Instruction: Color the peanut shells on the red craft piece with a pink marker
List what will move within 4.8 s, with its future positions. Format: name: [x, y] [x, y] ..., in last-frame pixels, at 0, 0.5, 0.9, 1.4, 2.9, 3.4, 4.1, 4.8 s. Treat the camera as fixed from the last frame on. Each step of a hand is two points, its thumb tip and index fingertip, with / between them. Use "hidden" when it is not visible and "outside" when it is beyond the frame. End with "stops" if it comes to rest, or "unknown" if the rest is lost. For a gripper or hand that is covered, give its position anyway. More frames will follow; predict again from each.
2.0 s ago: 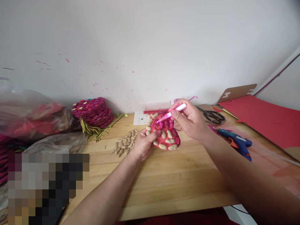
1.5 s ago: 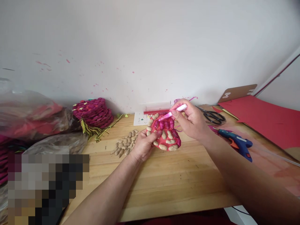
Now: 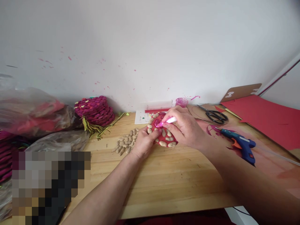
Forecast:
pink and white marker: [166, 122] [169, 118] [167, 120] [170, 116] [167, 121] [169, 121] [174, 116] [173, 116]
right hand: [164, 122]/[165, 124] [166, 120]/[167, 121] [165, 120]/[165, 121] [168, 117]/[168, 118] [166, 123]/[165, 123] [166, 122]/[167, 123] [172, 115]/[174, 116] [171, 114]/[174, 115]

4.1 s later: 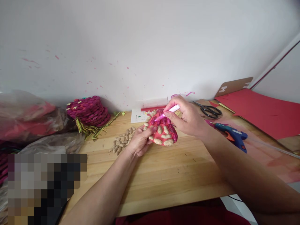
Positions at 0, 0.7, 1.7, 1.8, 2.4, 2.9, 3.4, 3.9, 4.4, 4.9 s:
pink and white marker: [167, 112] [167, 113] [172, 109] [174, 107] [173, 109] [173, 108] [172, 110] [171, 110] [188, 92] [177, 95]
left hand: [161, 129]/[153, 129] [162, 130]/[155, 129] [163, 133]/[156, 131] [163, 133]/[156, 132] [164, 134]/[157, 129] [164, 131]/[159, 129] [166, 133]/[160, 129] [165, 131]/[159, 128] [165, 130]/[161, 131] [167, 131]/[157, 136]
right hand: [166, 112]/[168, 113] [165, 111]/[168, 112] [170, 108]/[173, 108] [170, 107]/[173, 108] [169, 108]/[172, 109] [170, 107]/[173, 108] [169, 108]/[172, 109] [169, 107]/[173, 109] [185, 90]/[186, 91] [173, 98]/[178, 98]

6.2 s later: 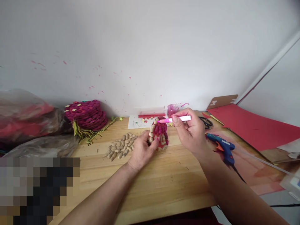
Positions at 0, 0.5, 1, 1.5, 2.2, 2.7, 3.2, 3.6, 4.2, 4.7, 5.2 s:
pink and white marker: [174, 119] [177, 120] [174, 123] [173, 125] [173, 123] [171, 125] [170, 124] [168, 124] [168, 123] [171, 121] [167, 123]
right hand: [173, 118]/[174, 119] [175, 119]/[176, 119] [172, 122]/[174, 124] [170, 123]/[172, 125] [170, 123]/[171, 125] [169, 124]/[170, 126] [168, 124]/[168, 125] [167, 123]/[167, 124] stops

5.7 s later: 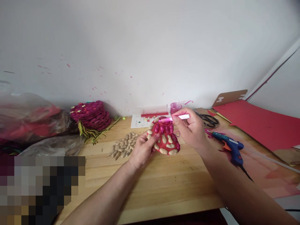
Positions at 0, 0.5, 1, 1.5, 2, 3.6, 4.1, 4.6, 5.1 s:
left hand: [163, 133]/[156, 141] [162, 135]/[160, 138] [168, 133]/[163, 135] [165, 135]/[161, 137] stops
right hand: [172, 117]/[173, 118] [174, 116]/[175, 117] [177, 113]/[178, 115] [175, 114]/[176, 116] [173, 116]/[174, 118] unknown

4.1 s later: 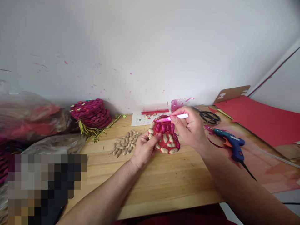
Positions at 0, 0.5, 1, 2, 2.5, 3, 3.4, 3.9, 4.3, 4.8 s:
pink and white marker: [172, 118] [178, 114] [177, 114] [182, 112] [185, 96] [180, 99] [180, 99] [183, 98] [183, 108] [178, 120]
left hand: [164, 133]/[162, 132] [164, 134]/[163, 132] [165, 133]/[162, 133] [162, 131]/[160, 132] [161, 132]/[161, 133] [160, 131]/[159, 133] [160, 131]/[159, 133] [162, 132]/[159, 136] [161, 134]/[158, 141] [161, 134]/[157, 141]
right hand: [173, 115]/[174, 117] [177, 112]/[178, 113] [177, 112]/[177, 113] [180, 109]/[181, 109] [182, 95]/[186, 97] [172, 101]/[181, 102] [174, 101]/[181, 102] [180, 98]/[183, 99] [180, 101]/[185, 102] [173, 121]/[175, 117]

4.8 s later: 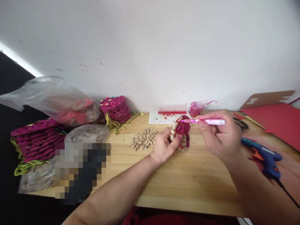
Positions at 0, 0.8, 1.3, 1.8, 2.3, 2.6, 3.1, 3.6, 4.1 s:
pink and white marker: [202, 122] [201, 119] [203, 119] [206, 116] [212, 117] [213, 116] [210, 119] [212, 116] [213, 115]
right hand: [197, 122]/[200, 118] [198, 121]/[199, 118] [200, 118]/[202, 116] [205, 116]/[206, 115] [209, 115]/[209, 115] [209, 115]/[212, 115] [208, 115]/[208, 115] [207, 115]/[210, 115] [211, 113]/[211, 114]

